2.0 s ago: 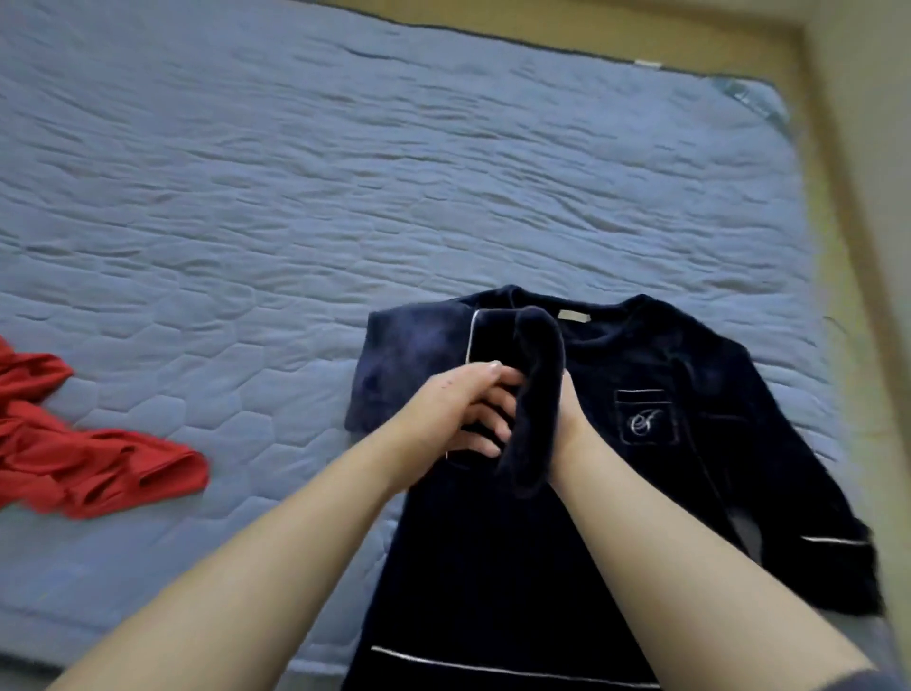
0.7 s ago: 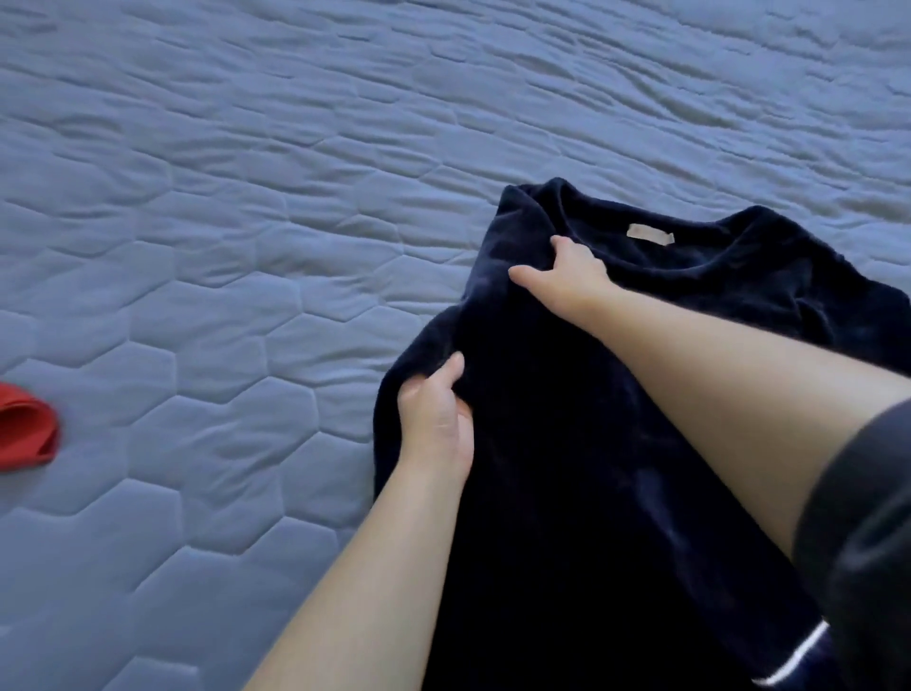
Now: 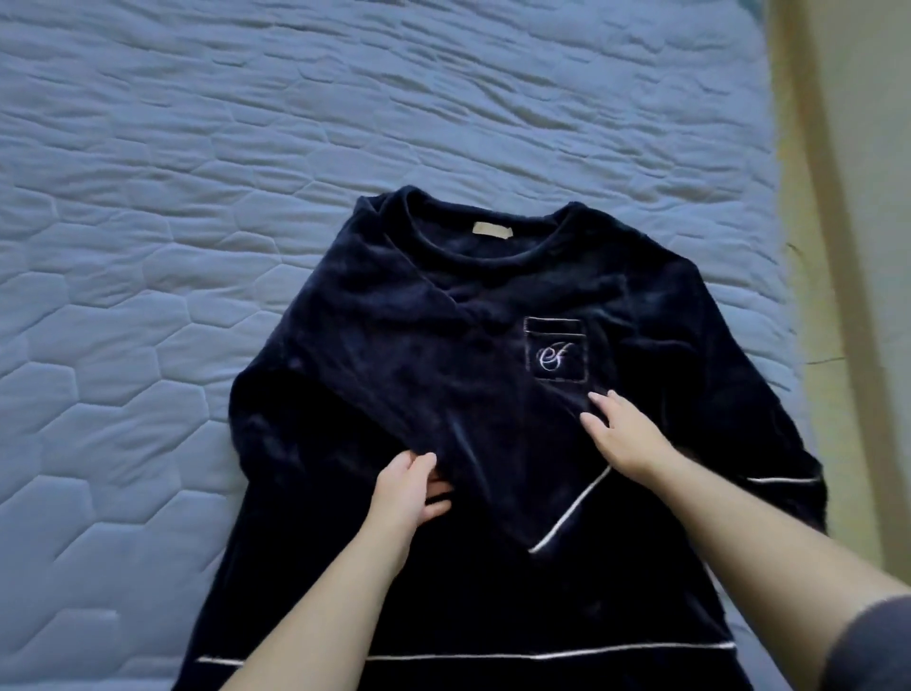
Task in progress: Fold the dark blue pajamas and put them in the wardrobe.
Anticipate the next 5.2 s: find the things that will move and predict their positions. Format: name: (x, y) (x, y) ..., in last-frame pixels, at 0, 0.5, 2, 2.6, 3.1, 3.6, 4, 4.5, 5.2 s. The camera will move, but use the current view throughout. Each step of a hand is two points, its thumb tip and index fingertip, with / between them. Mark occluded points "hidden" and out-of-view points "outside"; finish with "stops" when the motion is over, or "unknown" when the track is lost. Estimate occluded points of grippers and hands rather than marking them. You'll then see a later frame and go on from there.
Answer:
dark blue velvet pajama top: (484, 435) (485, 461) (697, 308) (731, 296) (763, 345) (535, 463) (491, 456) (452, 461) (500, 442)
left hand: (430, 458)/(440, 457) (588, 603)/(594, 640) (683, 252)/(665, 227) (837, 276)/(815, 268) (863, 267)/(870, 256) (417, 511)/(338, 514) (388, 535)/(356, 567) (596, 414)/(595, 405) (617, 383)/(651, 386)
right hand: (580, 414)/(589, 392) (783, 545)/(766, 525) outside outside outside/(896, 281) (657, 381)/(644, 382) (647, 276)/(623, 236) (615, 260)/(592, 243) (621, 254)/(603, 218)

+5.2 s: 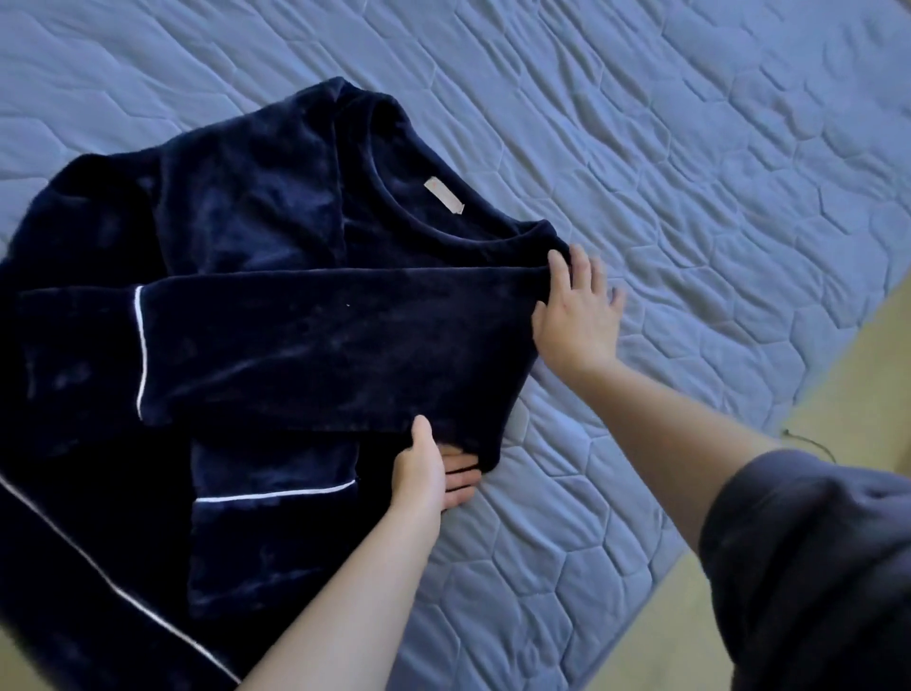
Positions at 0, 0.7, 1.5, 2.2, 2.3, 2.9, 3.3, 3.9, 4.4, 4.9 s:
dark blue velvet pajama top: (249, 378) (222, 390) (137, 425) outside outside (235, 286) (273, 300) (218, 390) (145, 441) (163, 416)
left hand: (427, 419)/(465, 451) (137, 373)/(130, 308) outside outside outside (143, 262)/(198, 184) (185, 378)/(255, 301) (43, 380)/(149, 401) (139, 397)/(207, 337) (3, 283)/outside
right hand: (546, 303)/(556, 254) (283, 392)/(312, 345) outside outside outside (256, 398)/(326, 362) (331, 425)/(396, 418) (267, 634)/(294, 644) (206, 445)/(259, 403) (276, 442)/(321, 440)

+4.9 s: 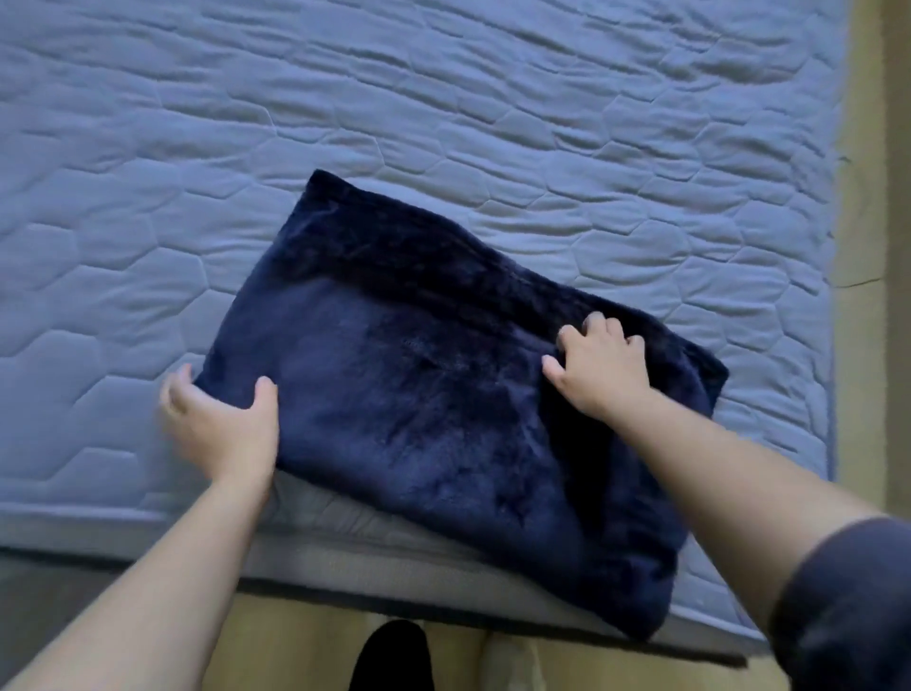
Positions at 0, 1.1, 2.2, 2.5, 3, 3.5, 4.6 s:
dark blue velvet pajama top: (455, 392) outside (482, 376) (464, 356) (478, 363) (465, 357) (464, 364)
right hand: (546, 354)/(566, 337) outside (594, 337)/(580, 319) (552, 311)/(553, 303) (544, 337)/(550, 263) (456, 355)/(452, 303) (492, 320)/(503, 270)

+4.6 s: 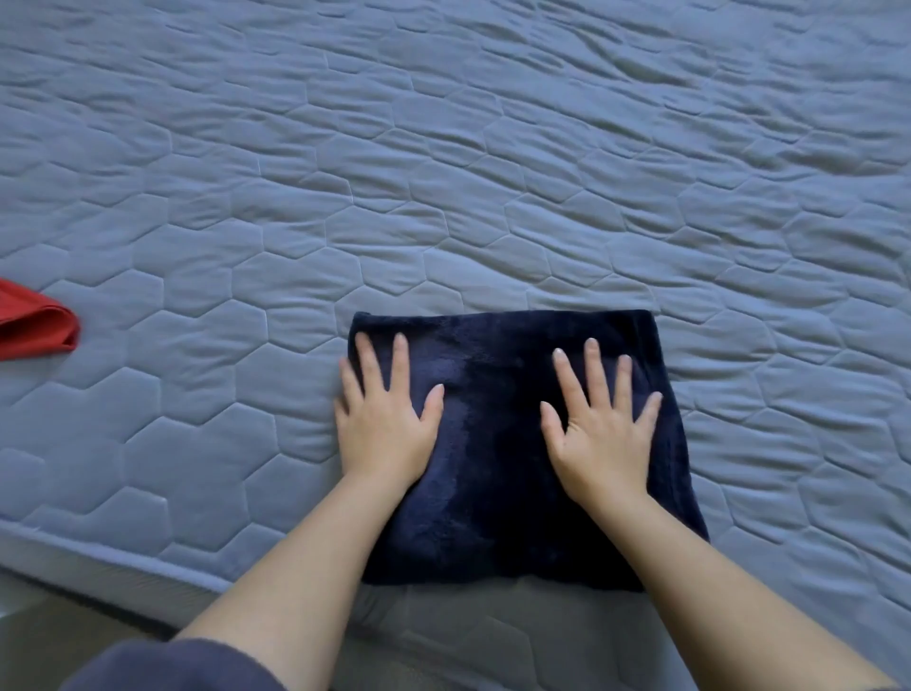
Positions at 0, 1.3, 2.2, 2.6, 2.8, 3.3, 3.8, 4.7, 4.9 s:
dark blue velvet pajama top: (510, 449) (509, 486) (524, 477) (589, 586) hidden hidden hidden hidden hidden
left hand: (438, 385)/(398, 339) (359, 429)/(310, 376) (387, 436)/(409, 455) (160, 524)/(191, 592) unknown
right hand: (544, 404)/(561, 352) (647, 495)/(678, 426) (666, 487)/(640, 501) unknown

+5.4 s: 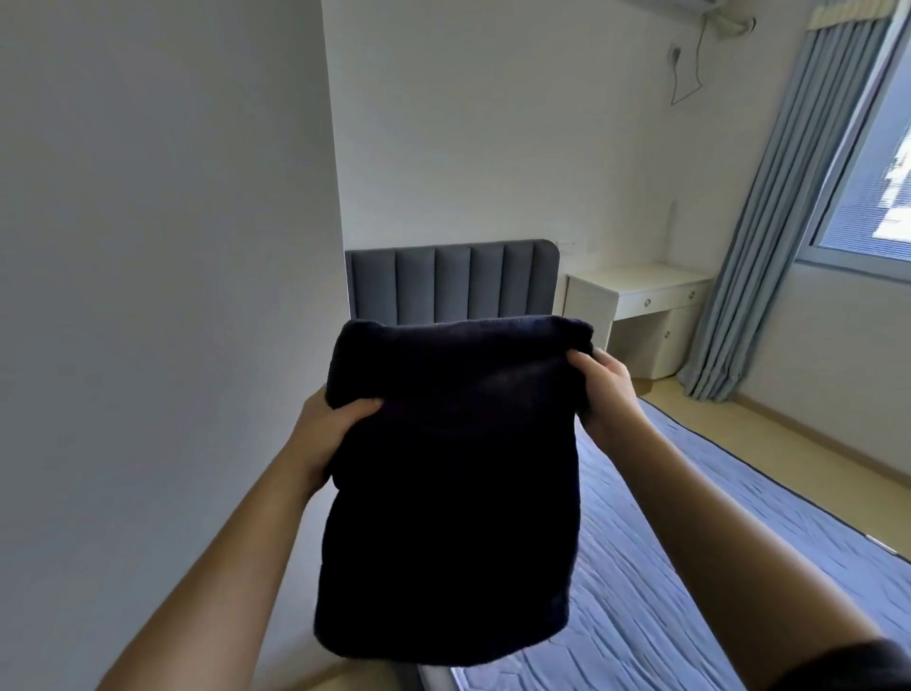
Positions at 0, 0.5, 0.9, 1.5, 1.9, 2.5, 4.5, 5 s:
dark blue velvet pajama top: (455, 484) (415, 511) (415, 511) (292, 503) outside hidden hidden hidden
left hand: (385, 398)/(377, 372) (418, 424)/(423, 366) (374, 482)/(369, 380) (39, 501)/(122, 505) outside unknown
right hand: (566, 353)/(556, 348) (451, 424)/(438, 372) (437, 387)/(435, 374) (378, 355)/(373, 364) (26, 418)/(24, 432) unknown

